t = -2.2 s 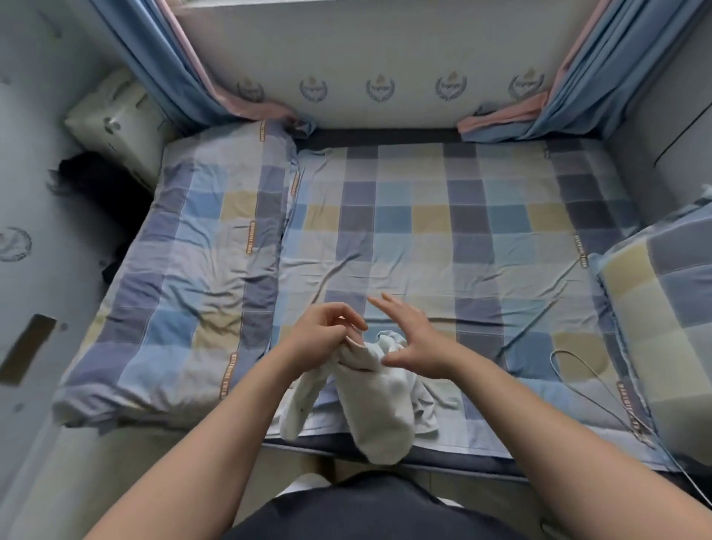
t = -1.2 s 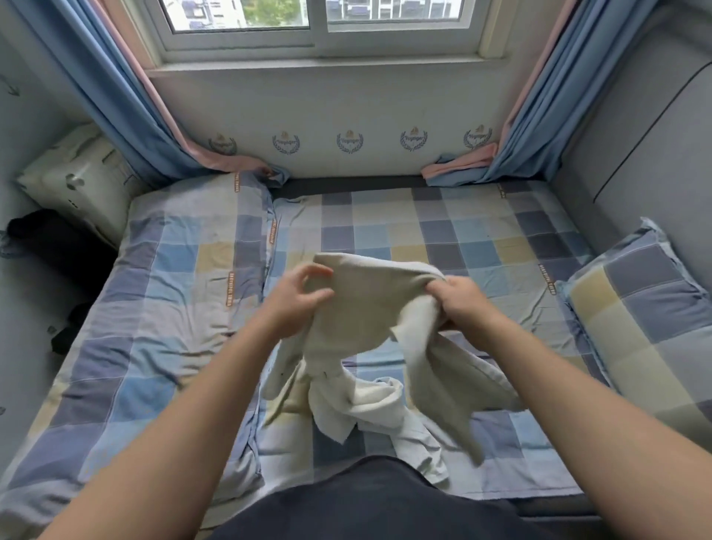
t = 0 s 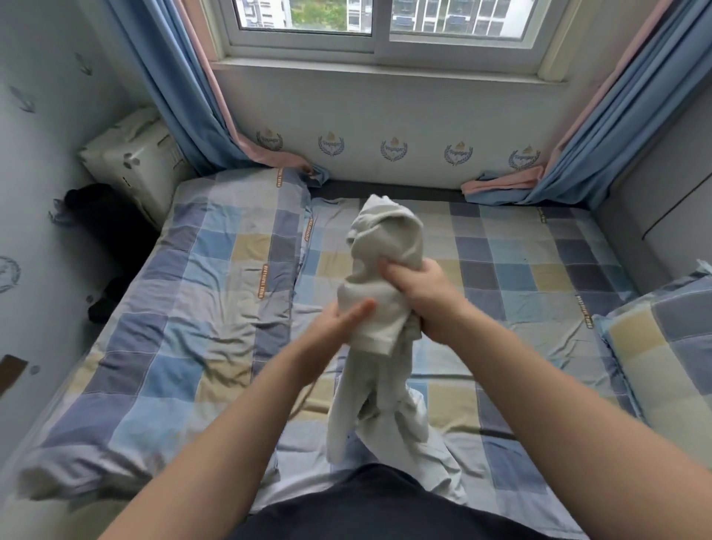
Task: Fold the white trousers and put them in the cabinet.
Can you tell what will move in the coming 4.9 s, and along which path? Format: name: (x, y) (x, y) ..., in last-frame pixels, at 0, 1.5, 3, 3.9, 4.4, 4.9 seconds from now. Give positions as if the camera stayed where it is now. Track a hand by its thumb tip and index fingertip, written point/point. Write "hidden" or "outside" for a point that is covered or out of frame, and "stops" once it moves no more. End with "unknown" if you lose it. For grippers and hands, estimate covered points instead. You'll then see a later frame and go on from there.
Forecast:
white trousers: (380, 323) (418, 344) (404, 380) (374, 425) (398, 418) (382, 424)
left hand: (380, 301)/(377, 294) (418, 337)/(399, 314) (413, 346)/(405, 332) (400, 336)/(399, 345) (347, 358)/(357, 353) (278, 389)/(288, 382)
right hand: (378, 265)/(376, 270) (432, 235)/(417, 261) (413, 284)/(415, 288) (376, 378)/(384, 345) (442, 347)/(418, 335) (507, 395)/(491, 388)

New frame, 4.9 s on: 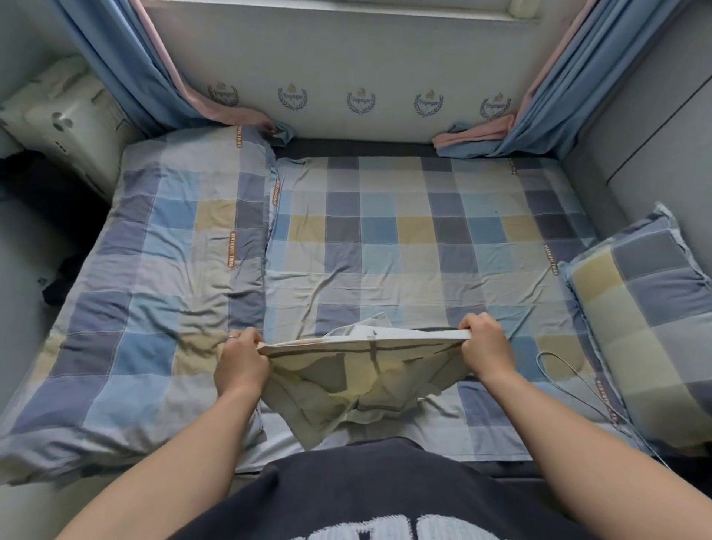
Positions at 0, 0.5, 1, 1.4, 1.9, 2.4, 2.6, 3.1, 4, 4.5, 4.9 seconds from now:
white trousers: (358, 379) (363, 376) (360, 374) (366, 338) (355, 97) outside outside outside outside outside hidden
left hand: (251, 355)/(261, 347) (211, 383)/(215, 371) (237, 362)/(246, 351) (240, 282)/(247, 285) outside outside unknown
right hand: (477, 341)/(462, 335) (510, 356)/(494, 347) (479, 350)/(466, 348) (489, 278)/(483, 283) outside outside unknown

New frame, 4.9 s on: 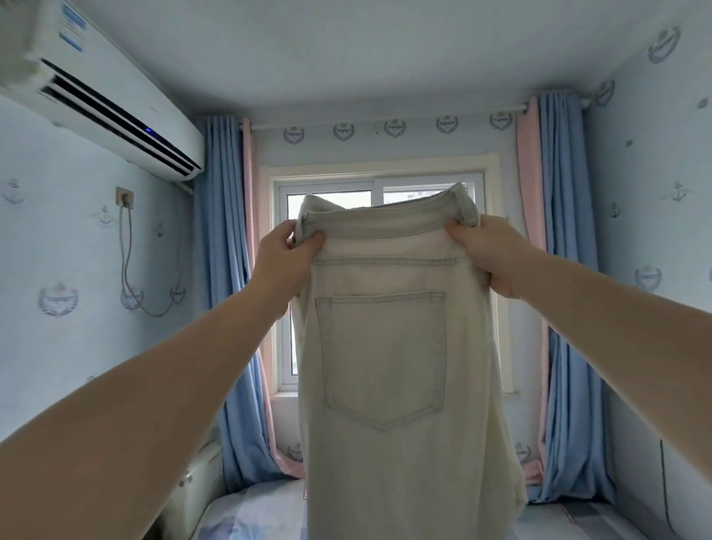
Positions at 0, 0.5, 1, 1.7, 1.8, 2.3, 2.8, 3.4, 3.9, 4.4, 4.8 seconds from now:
white trousers: (398, 384) (356, 432) (311, 538) outside outside outside outside outside outside outside outside
left hand: (322, 231)/(321, 226) (267, 281)/(265, 274) (232, 428)/(229, 426) outside outside outside outside outside outside outside unknown
right hand: (443, 221)/(439, 227) (390, 265)/(387, 273) (305, 410)/(305, 417) outside outside outside outside outside outside outside unknown

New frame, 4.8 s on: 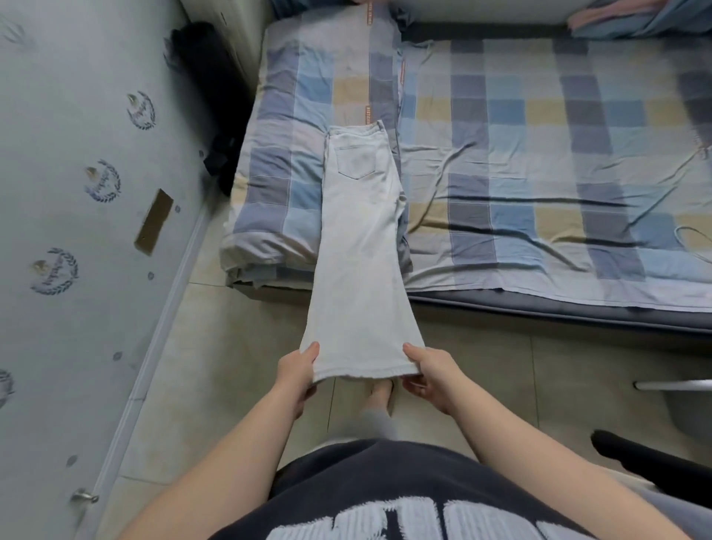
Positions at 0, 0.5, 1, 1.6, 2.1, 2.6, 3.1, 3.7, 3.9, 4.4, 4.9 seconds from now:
white trousers: (360, 251) (350, 281) (351, 205) (358, 177) (362, 199) (360, 200) (363, 197) (360, 206) (360, 187) (363, 181) (362, 206)
left hand: (316, 345)/(320, 355) (293, 394)/(296, 405) (311, 225)/(315, 228) (333, 130)/(334, 127) (346, 155)/(351, 161) (342, 240)/(320, 229) (344, 236)/(338, 242) (332, 244)/(328, 255) (328, 216)/(329, 222) (331, 159)/(337, 161) (361, 207)/(354, 195)
right hand: (400, 348)/(400, 354) (381, 397)/(381, 404) (391, 217)/(390, 221) (387, 125)/(384, 126) (376, 158)/(377, 161) (381, 235)/(397, 234) (381, 238)/(389, 253) (393, 242)/(396, 250) (395, 208)/(397, 218) (391, 159)/(386, 162) (376, 207)/(385, 194)

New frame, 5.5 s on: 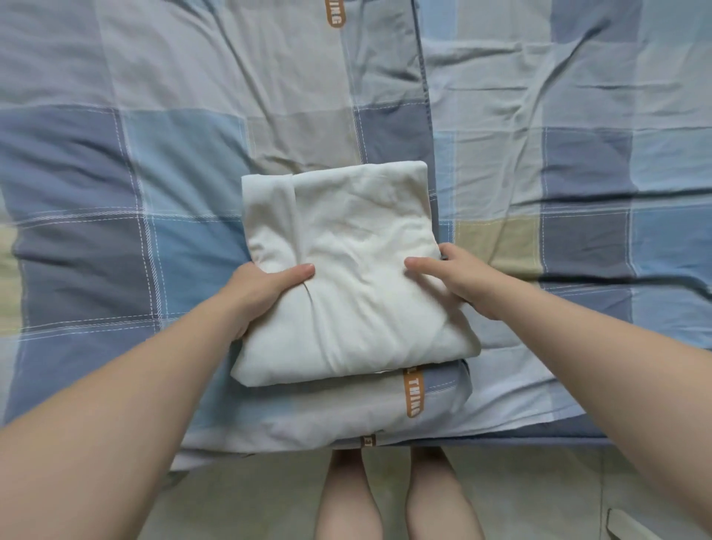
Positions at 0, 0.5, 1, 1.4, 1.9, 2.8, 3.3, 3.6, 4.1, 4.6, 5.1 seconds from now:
white trousers: (350, 276) (400, 409) outside hidden hidden hidden outside outside outside outside outside
left hand: (313, 266)/(291, 263) (339, 415)/(354, 421) unknown
right hand: (403, 263)/(416, 259) (480, 359)/(452, 372) unknown

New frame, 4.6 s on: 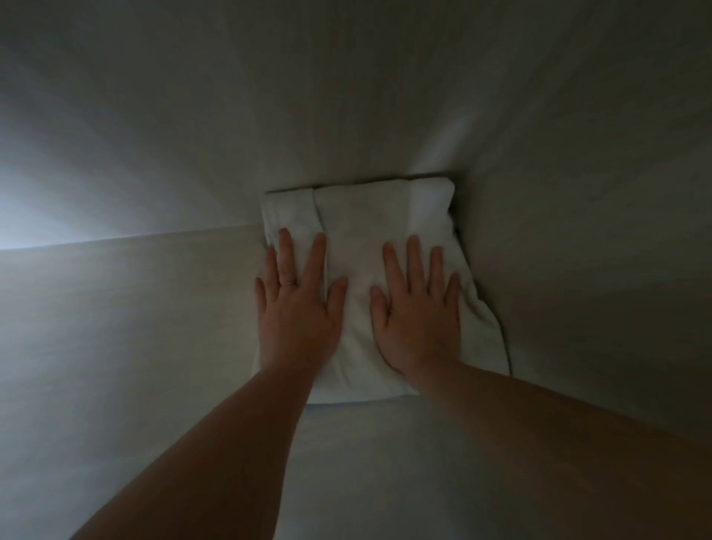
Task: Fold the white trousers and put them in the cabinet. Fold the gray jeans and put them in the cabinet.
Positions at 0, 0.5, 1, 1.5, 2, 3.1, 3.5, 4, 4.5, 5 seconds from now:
left hand: (340, 278)/(314, 234) (353, 355)/(326, 306) outside/(327, 502) outside unknown
right hand: (377, 288)/(394, 244) (394, 352)/(402, 294) outside/(426, 501) outside unknown

